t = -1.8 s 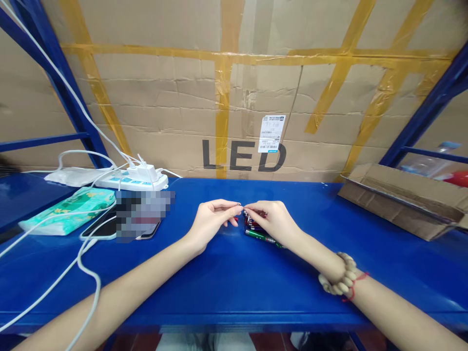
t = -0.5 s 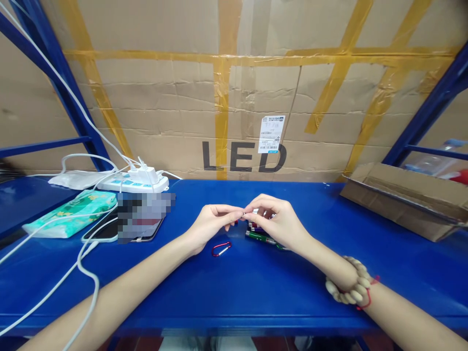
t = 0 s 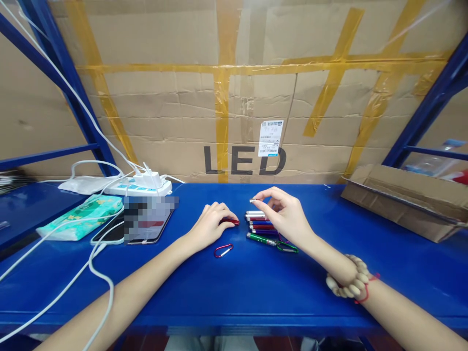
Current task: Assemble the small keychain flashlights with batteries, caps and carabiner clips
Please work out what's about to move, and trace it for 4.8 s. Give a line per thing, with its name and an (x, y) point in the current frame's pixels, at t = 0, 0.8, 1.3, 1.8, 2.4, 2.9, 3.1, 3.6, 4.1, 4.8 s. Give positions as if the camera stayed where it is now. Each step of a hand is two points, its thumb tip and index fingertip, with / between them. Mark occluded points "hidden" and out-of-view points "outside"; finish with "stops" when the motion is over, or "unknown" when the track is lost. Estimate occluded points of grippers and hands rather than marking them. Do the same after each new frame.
red flashlight body: (231, 221) (233, 216) (239, 219) (243, 223) (235, 218) (232, 222) (237, 229) (220, 204) (226, 208) (241, 231)
small silver end cap with ring: (252, 201) (250, 206) (251, 215) (251, 222) (247, 214) (246, 217) (253, 226) (274, 253) (273, 251) (264, 246)
left hand: (235, 222)/(238, 223) (242, 213)/(245, 212) (244, 219)/(252, 217) (242, 226)/(252, 225) (241, 218)/(248, 213) (243, 220)/(249, 224) (248, 233)/(249, 246) (226, 202)/(231, 199) (234, 205)/(237, 201) (252, 233)/(256, 231)
right hand: (254, 201)/(254, 202) (253, 204)/(253, 208) (249, 214)/(253, 217) (245, 222)/(253, 227) (242, 217)/(247, 219) (249, 218)/(247, 219) (254, 218)/(248, 224) (250, 211)/(248, 210) (271, 259)/(261, 255) (269, 250)/(253, 251)

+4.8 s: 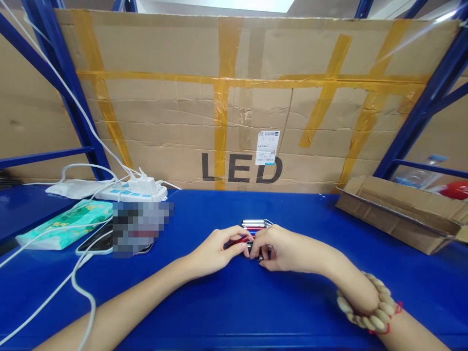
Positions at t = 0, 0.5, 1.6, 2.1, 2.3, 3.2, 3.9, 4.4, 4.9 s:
red flashlight body: (238, 241) (231, 223) (225, 222) (228, 224) (227, 225) (231, 233) (239, 242) (238, 234) (235, 236)
small silver end cap with ring: (260, 257) (253, 261) (247, 253) (243, 253) (242, 254) (243, 229) (247, 242) (246, 231) (242, 230)
left hand: (249, 243)/(253, 241) (239, 222)/(240, 224) (237, 219)/(239, 220) (238, 222)/(241, 221) (238, 223)/(241, 221) (241, 230)/(245, 236) (241, 244)/(248, 248) (241, 235)/(248, 237) (242, 235)/(247, 242)
right hand: (266, 262)/(249, 263) (256, 265)/(241, 263) (243, 260)/(239, 257) (243, 256)/(240, 257) (242, 257)/(242, 256) (243, 224)/(245, 229) (243, 243)/(248, 256) (242, 232)/(250, 250) (241, 230)/(250, 246)

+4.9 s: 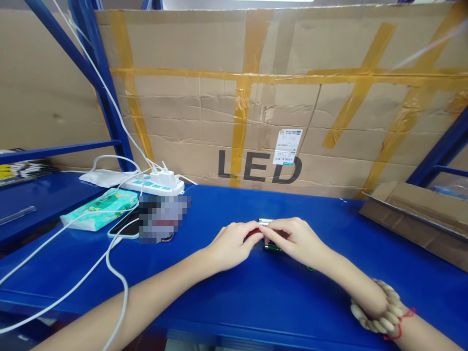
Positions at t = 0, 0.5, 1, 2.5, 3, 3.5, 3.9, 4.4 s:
red flashlight body: (253, 233) (237, 215) (236, 213) (240, 219) (243, 224) (251, 228) (251, 223) (246, 220)
red carabiner clip: (237, 257) (237, 257) (238, 261) (256, 224) (257, 225) (264, 212) (259, 215) (260, 215)
small silver end cap with ring: (260, 228) (244, 207) (241, 206) (245, 209) (249, 213) (254, 221) (255, 219) (252, 216)
left hand: (261, 233)/(265, 240) (244, 210)/(245, 221) (243, 208)/(244, 220) (254, 216)/(245, 225) (257, 220)/(247, 228) (260, 240)/(252, 236) (255, 226)/(252, 228) (252, 220)/(250, 221)
right hand: (261, 228)/(268, 245) (253, 243)/(248, 240) (248, 263)/(236, 259) (259, 233)/(250, 226) (257, 232)/(253, 237) (271, 215)/(260, 211) (263, 218)/(256, 220) (262, 222)/(254, 217)

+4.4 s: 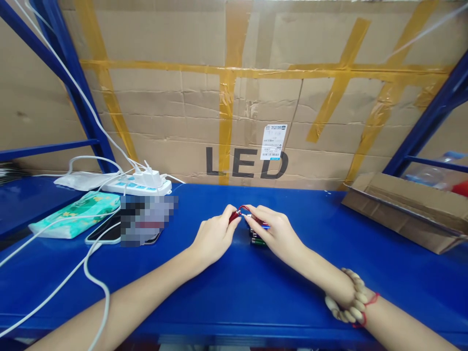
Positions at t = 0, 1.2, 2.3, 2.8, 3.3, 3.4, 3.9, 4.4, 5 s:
red flashlight body: (233, 216) (250, 218) (251, 216) (242, 229) (244, 229) (244, 230) (248, 223) (243, 225) (246, 229)
red carabiner clip: (246, 211) (265, 226) hidden hidden hidden hidden hidden hidden hidden
left hand: (238, 217)/(237, 218) (233, 207)/(234, 208) (234, 205)/(237, 212) (225, 205)/(237, 207) (227, 207)/(240, 211) (228, 207)/(240, 211) (232, 208)/(240, 214) stops
right hand: (247, 218)/(240, 214) (245, 221)/(242, 215) (249, 208)/(247, 225) (238, 230)/(231, 229) (240, 229)/(231, 228) (240, 226)/(231, 229) (241, 223)/(238, 235) (242, 222)/(229, 225) (237, 229)/(228, 225)

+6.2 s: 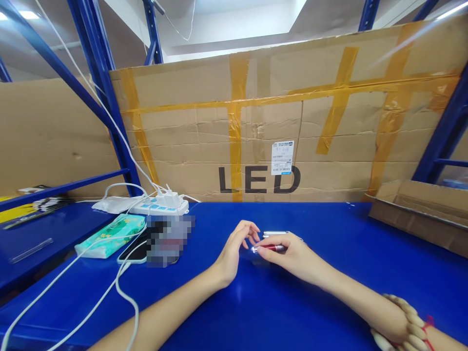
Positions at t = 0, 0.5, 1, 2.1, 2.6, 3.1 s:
red flashlight body: (267, 249) (265, 247) (266, 251) (282, 272) (269, 250) hidden
bunch of assembled colored flashlights: (280, 240) (280, 240) (280, 240) (284, 250) (277, 241) (293, 228)
left hand: (248, 226)/(258, 233) (247, 226)/(258, 234) (247, 226)/(258, 233) (246, 223)/(256, 233) (243, 220)/(250, 226) unknown
right hand: (255, 249)/(250, 252) (257, 245)/(248, 246) (255, 249)/(251, 258) (286, 295)/(262, 231) (264, 256)/(263, 224) (279, 232)/(287, 214)

